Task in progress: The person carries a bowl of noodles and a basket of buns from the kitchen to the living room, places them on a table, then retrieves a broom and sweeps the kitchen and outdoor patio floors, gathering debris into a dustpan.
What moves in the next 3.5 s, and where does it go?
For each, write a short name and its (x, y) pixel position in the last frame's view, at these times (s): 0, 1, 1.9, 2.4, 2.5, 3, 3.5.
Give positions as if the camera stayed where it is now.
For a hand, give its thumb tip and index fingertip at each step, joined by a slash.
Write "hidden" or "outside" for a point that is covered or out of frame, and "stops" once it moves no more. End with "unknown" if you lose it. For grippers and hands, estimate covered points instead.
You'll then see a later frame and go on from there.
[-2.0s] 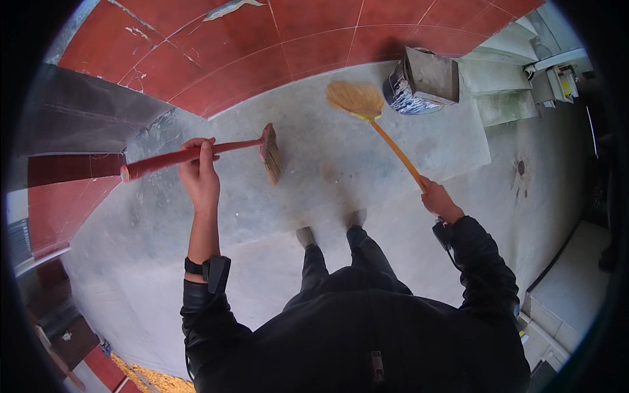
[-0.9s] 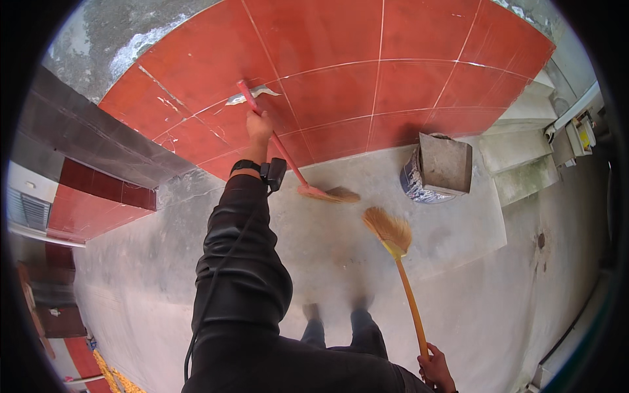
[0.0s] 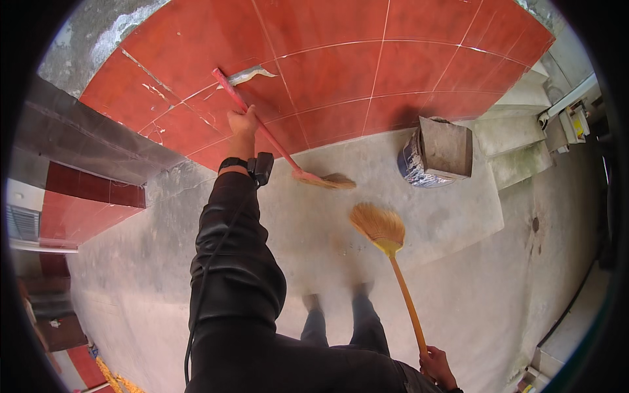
red-handled broom: (272, 140) (257, 138) stops
yellow-handled straw broom: (398, 272) (393, 271) (388, 254) (374, 252) (376, 264) (383, 250) (373, 186)
left hand: (252, 107)/(241, 113) (236, 106)/(233, 105) (313, 219)/(313, 218) (357, 299)/(361, 293) (347, 304)/(350, 299) (317, 302)/(321, 301) (272, 321)/(277, 320)
right hand: (421, 354)/(420, 352) (410, 350)/(409, 347) (407, 344)/(411, 333) (379, 310)/(378, 302) (392, 330)/(393, 320) (393, 324)/(402, 302) (354, 219)/(361, 212)

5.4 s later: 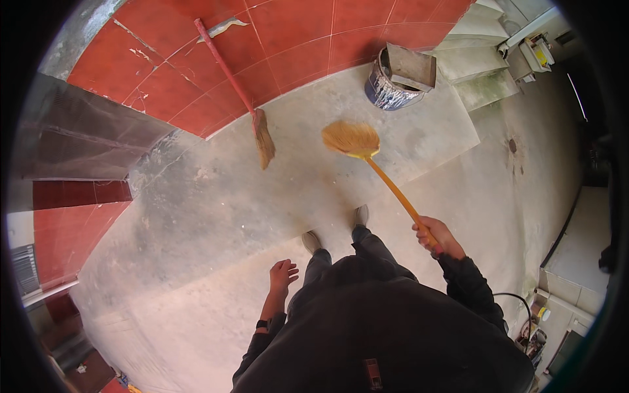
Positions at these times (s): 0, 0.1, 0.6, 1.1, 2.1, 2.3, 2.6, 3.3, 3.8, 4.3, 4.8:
yellow-handled straw broom: (382, 175) (393, 182) (394, 165) (448, 165) (493, 131) (489, 115) (482, 87) (493, 85) (499, 107) (489, 89) (490, 96)
grey metal dustpan: (411, 68) (411, 68) (411, 68) (411, 68) (411, 68) (408, 68) (407, 71) (457, 147) (453, 166) (463, 192) (467, 205)
right hand: (420, 217)/(417, 223) (440, 231)/(434, 233) (425, 203)/(422, 207) (474, 214)/(468, 208) (518, 188)/(516, 184) (519, 166)/(517, 162) (515, 130)/(511, 124) (527, 115)/(521, 107) (532, 135)/(527, 127) (502, 114)/(499, 111) (512, 125)/(506, 117)

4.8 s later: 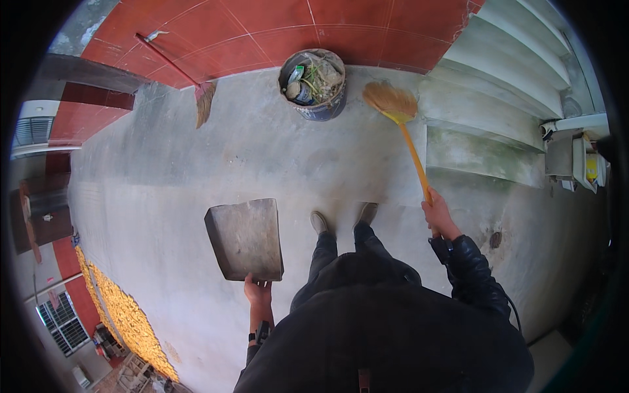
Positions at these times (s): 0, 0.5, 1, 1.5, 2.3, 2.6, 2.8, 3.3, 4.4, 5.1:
yellow-handled straw broom: (411, 145) (385, 186) (269, 226) (263, 236) (205, 195) (180, 209) (173, 206) (179, 209) (181, 216) (174, 209)
grey metal dustpan: (245, 240) (226, 249) (192, 274) (171, 261) (141, 245) (139, 250) (138, 253) (141, 255) (140, 245) (139, 246)
left hand: (250, 274)/(254, 269) (235, 276)/(239, 272) (205, 296)/(207, 292) (183, 283)/(188, 280) (152, 265)/(156, 261) (150, 269)/(154, 266) (150, 272)/(153, 269) (154, 274)/(158, 272) (150, 265)/(152, 262) (150, 267)/(152, 265)
right hand: (425, 203)/(429, 187) (405, 262)/(412, 242) (288, 269)/(296, 253) (263, 260)/(268, 258) (209, 232)/(217, 220) (190, 243)/(196, 231) (183, 243)/(191, 227) (195, 244)/(199, 228) (193, 258)/(201, 250) (188, 249)/(196, 242)

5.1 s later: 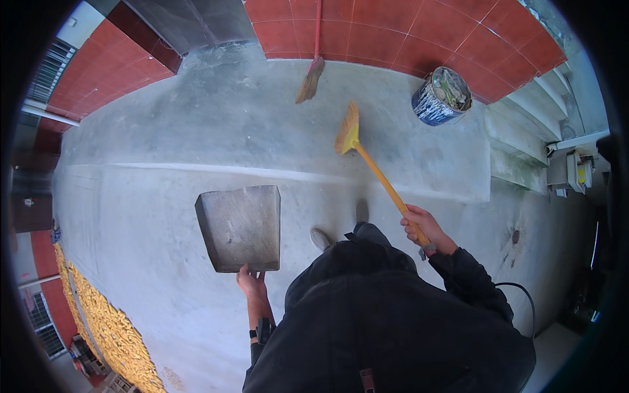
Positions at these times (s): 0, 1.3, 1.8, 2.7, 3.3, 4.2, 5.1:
yellow-handled straw broom: (371, 164) (437, 215) (406, 199) (401, 163) (379, 152) (331, 153) (333, 180)
grey metal dustpan: (240, 228) (251, 207) (252, 214) (254, 228) (267, 228) (301, 232) (301, 225)
left hand: (246, 265)/(244, 262) (247, 246)/(249, 242) (251, 252)/(251, 247) (259, 261)/(258, 259) (266, 260)/(267, 260) (299, 258)/(298, 257) (298, 245)/(296, 246)
right hand: (407, 212)/(403, 206) (430, 253)/(435, 246) (433, 260)/(432, 249) (416, 210)/(420, 196) (428, 210)/(428, 191) (408, 174)/(400, 159) (399, 215)/(401, 204)

